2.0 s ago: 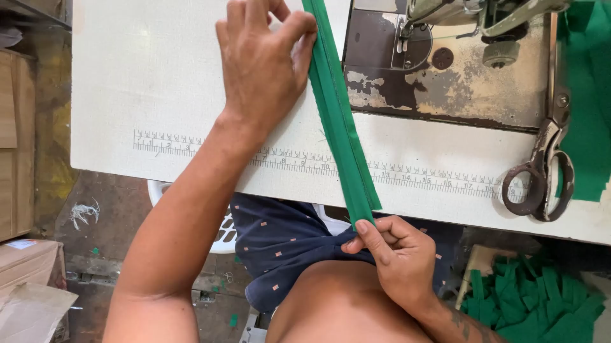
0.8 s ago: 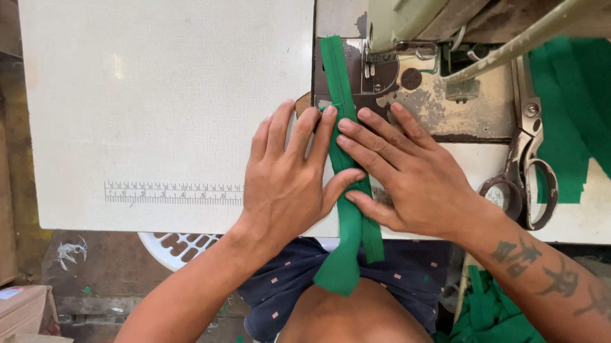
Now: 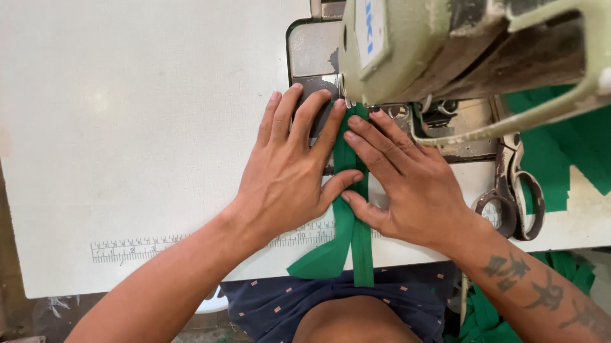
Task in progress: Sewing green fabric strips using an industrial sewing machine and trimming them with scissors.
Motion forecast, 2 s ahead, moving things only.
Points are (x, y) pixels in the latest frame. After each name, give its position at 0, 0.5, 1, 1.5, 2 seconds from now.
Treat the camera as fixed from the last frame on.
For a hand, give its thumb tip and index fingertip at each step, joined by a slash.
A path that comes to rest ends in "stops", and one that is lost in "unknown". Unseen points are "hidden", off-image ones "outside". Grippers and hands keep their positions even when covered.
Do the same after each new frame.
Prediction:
left hand: (362, 172)/(342, 103) (363, 167)/(337, 98) (363, 165)/(337, 98) (370, 171)/(339, 98) (366, 178)/(351, 123)
right hand: (345, 191)/(346, 136) (345, 191)/(346, 135) (348, 189)/(347, 133) (351, 188)/(347, 136) outside

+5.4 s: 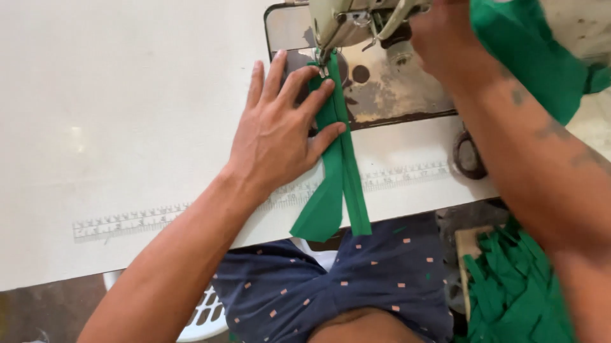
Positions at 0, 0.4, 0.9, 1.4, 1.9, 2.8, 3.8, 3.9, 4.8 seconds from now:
green zipper with fabric strip: (336, 133) (332, 135) (342, 144) (342, 145) (340, 141) (344, 139) (339, 107) (338, 103) (338, 109)
left hand: (342, 129)/(330, 86) (339, 235)/(312, 238) (379, 252)/(349, 235) (345, 175)/(342, 132) (346, 178)/(340, 138) (349, 173)/(341, 139) (332, 108)/(321, 72) (330, 104)/(320, 68) (339, 173)/(339, 155)
right hand: (427, 46)/(429, 41) (435, 232)/(434, 229) (358, 239)/(375, 238) (354, 243)/(359, 250) (352, 243)/(349, 254) (347, 186)/(344, 135) (343, 159)/(338, 117) (344, 155)/(338, 115) (357, 224)/(351, 183)

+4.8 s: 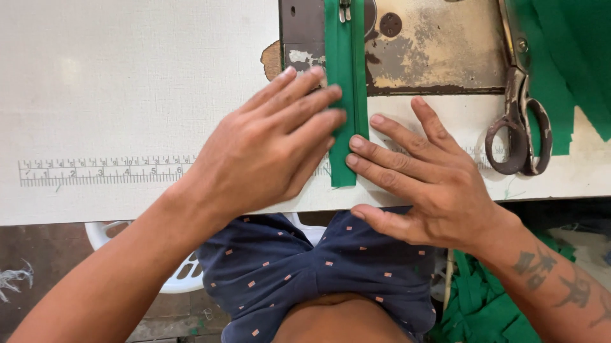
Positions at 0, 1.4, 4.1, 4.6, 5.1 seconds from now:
green zipper with fabric strip: (347, 62) (348, 1) outside outside outside
left hand: (336, 145)/(340, 122) (341, 110)/(345, 88) outside outside outside
right hand: (349, 208)/(349, 160) (378, 137)/(396, 61) unknown

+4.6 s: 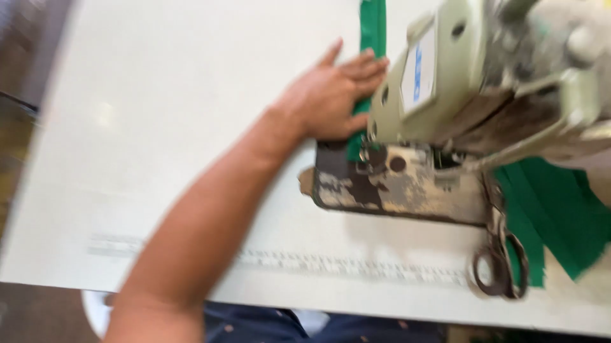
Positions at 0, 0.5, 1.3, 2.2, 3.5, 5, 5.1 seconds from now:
green zipper with fabric strip: (371, 62) (219, 19) (165, 184) (299, 221) (326, 226) stops
green fabric strip: hidden hidden hidden hidden (470, 247) (396, 314) (394, 322)
large metal scissors: (496, 224) (496, 224) (446, 333) (498, 212) (496, 207) stops
left hand: (376, 116)/(394, 72) (262, 67)/(248, 20) (262, 230)/(254, 236) (289, 252)/(284, 193) outside/(409, 318) (392, 312)/(389, 295) (387, 306)/(387, 307)

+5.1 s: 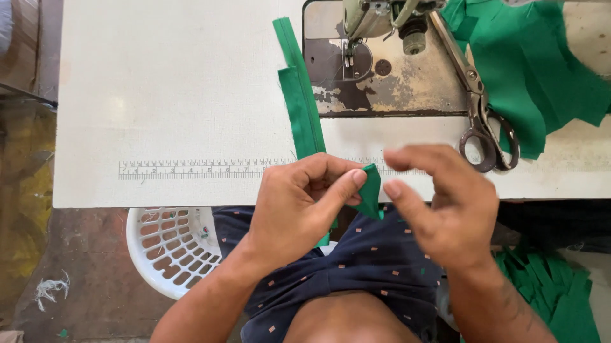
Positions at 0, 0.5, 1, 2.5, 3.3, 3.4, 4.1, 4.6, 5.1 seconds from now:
green zipper with fabric strip: (305, 122) (305, 122) (305, 122) (293, 143) (326, 136) (325, 140) (324, 140) (332, 141) (339, 130)
green fabric strip: (368, 191) (369, 233) (385, 194) (320, 212) (346, 163) (349, 158) (346, 160) (354, 159) (363, 153)
left hand: (361, 178)/(363, 182) (380, 210)/(394, 218) (368, 173)/(407, 122) (279, 143)/(291, 138) (339, 102)/(329, 108) (340, 93)/(333, 97) (339, 96)/(333, 91) (345, 140)/(333, 95) (353, 129)/(337, 100)
right hand: (387, 187)/(384, 161) (436, 176)/(380, 148) (389, 190)/(390, 185) (297, 186)/(297, 183) (354, 167)/(340, 155) (356, 151)/(344, 139) (353, 156)/(341, 143) (359, 144)/(351, 113) (351, 146)/(348, 96)

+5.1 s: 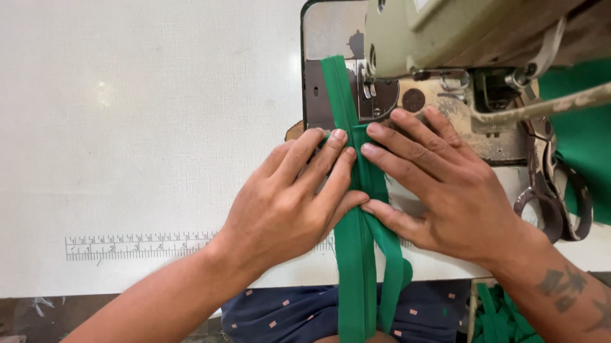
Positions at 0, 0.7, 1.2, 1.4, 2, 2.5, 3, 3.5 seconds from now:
green zipper with fabric strip: (351, 200) (349, 194) (350, 197) (354, 188) (355, 181) (355, 174) stops
green fabric strip: (384, 229) (378, 224) (381, 227) (386, 220) (386, 212) (389, 207) (387, 203) (385, 202)
left hand: (371, 196)/(348, 153) (370, 195)/(348, 149) (358, 190)/(359, 154) (361, 178)/(365, 140) (359, 169)/(365, 138) (365, 159)/(365, 128) (364, 152)/(364, 122) (360, 156)/(365, 119)
right hand: (365, 206)/(364, 147) (361, 208)/(360, 136) (363, 208)/(361, 128) (368, 194)/(369, 113) (372, 192)/(373, 110) (378, 181)/(384, 92) stops

